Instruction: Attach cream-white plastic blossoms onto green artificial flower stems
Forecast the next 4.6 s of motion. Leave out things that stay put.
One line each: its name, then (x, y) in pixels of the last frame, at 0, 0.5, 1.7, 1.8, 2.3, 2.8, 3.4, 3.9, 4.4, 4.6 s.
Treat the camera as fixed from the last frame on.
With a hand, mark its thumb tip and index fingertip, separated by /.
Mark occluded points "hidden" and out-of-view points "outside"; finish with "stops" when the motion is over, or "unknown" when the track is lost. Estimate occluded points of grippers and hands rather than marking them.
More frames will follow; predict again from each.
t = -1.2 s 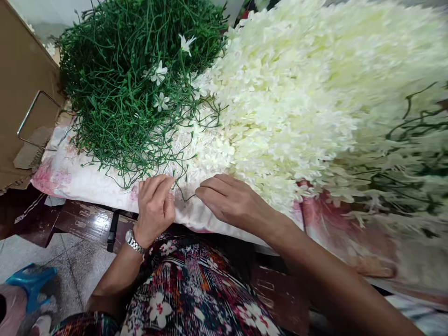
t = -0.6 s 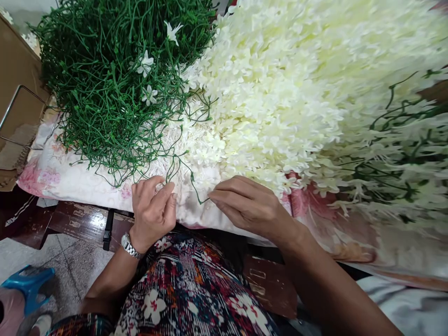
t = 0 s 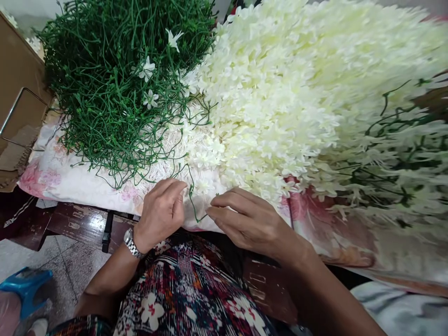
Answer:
green branched plastic stem: (196, 215) (202, 218) (171, 203) (172, 202) (182, 199) (179, 204) (172, 192) (185, 193) stops
cream-white plastic blossom: hidden hidden hidden hidden (208, 189) (203, 205) (191, 196) (205, 203) stops
left hand: (178, 195)/(191, 187) (186, 202)/(191, 200) (184, 207)/(186, 210) (184, 205)/(186, 210) (195, 198)/(201, 192) (199, 204)/(202, 206) (185, 197)/(181, 197) (202, 200)/(196, 204) (200, 199)/(195, 204) (199, 198)/(194, 204)
right hand: (219, 214)/(208, 214) (225, 219)/(216, 216) (209, 187)/(207, 189) (213, 189)/(209, 188) (225, 189)/(221, 185) (221, 202)/(213, 198) (222, 203)/(219, 205) (212, 208)/(212, 206) (211, 212)/(212, 210) (213, 216)/(214, 217)

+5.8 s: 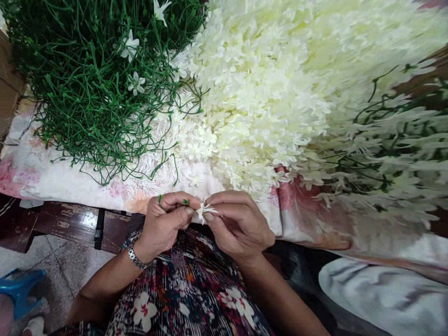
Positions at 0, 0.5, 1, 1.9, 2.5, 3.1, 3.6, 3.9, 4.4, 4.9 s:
green branched plastic stem: (184, 202) (176, 200) (176, 208) (178, 210) (176, 212) (178, 220) (180, 211) (181, 211) (183, 211) (183, 207)
cream-white plastic blossom: (202, 211) (195, 212) (192, 214) (194, 209) (203, 205) (202, 208) (203, 203) (200, 201) (199, 200) (202, 202)
left hand: (197, 210)/(201, 208) (193, 209)/(193, 208) (189, 212)/(195, 211) (189, 210)/(197, 191) (188, 208)/(198, 209) (187, 212)/(199, 208) (189, 206)/(198, 212) (189, 205)/(195, 213) (188, 205)/(192, 214) (190, 205)/(198, 211)
right hand: (207, 214)/(209, 212) (202, 218)/(201, 208) (199, 215)/(197, 212) (200, 217)/(197, 202) (209, 210)/(205, 206) (215, 214)/(206, 209) (212, 206)/(207, 207) (212, 204)/(204, 204) (208, 202)/(202, 203) (213, 208)/(203, 203)

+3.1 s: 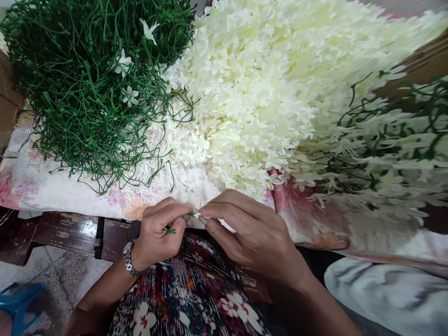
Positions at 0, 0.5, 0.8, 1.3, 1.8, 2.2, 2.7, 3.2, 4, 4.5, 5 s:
green branched plastic stem: (175, 227) (177, 217) (179, 218) (180, 217) (180, 213) (181, 216) (181, 217) (182, 219) (178, 216) (177, 213) (171, 207)
cream-white plastic blossom: (197, 215) (199, 209) (196, 207) (195, 206) (198, 208) (198, 210) (197, 211) (198, 211) (195, 212) (192, 206) (191, 204)
left hand: (184, 218)/(194, 214) (185, 212)/(195, 218) (186, 211)/(192, 219) (185, 211)/(189, 221) (187, 211)/(195, 217) (186, 214)/(193, 221) (184, 215)/(188, 225) (184, 217)/(186, 227) (181, 217)/(189, 224) (181, 212)/(186, 220) (184, 207)/(188, 214)
right hand: (210, 220)/(201, 216) (208, 212)/(203, 213) (208, 210)/(199, 210) (204, 208)/(198, 209) (209, 214)/(198, 209) (211, 213)/(201, 213) (210, 214)/(206, 219) (207, 215)/(204, 220) (208, 215)/(205, 220) (203, 210)/(200, 217) (199, 210)/(195, 208)

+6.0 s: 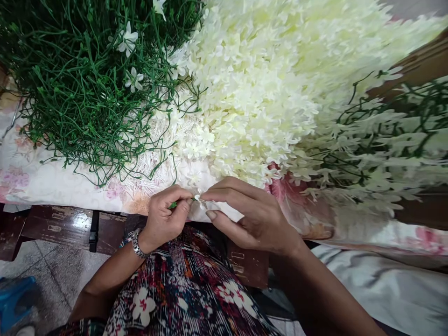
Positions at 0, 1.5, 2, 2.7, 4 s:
right hand: (216, 211)/(203, 200) (206, 200)/(203, 202) (204, 199)/(200, 202) (204, 199)/(198, 201) (217, 213)/(208, 212)

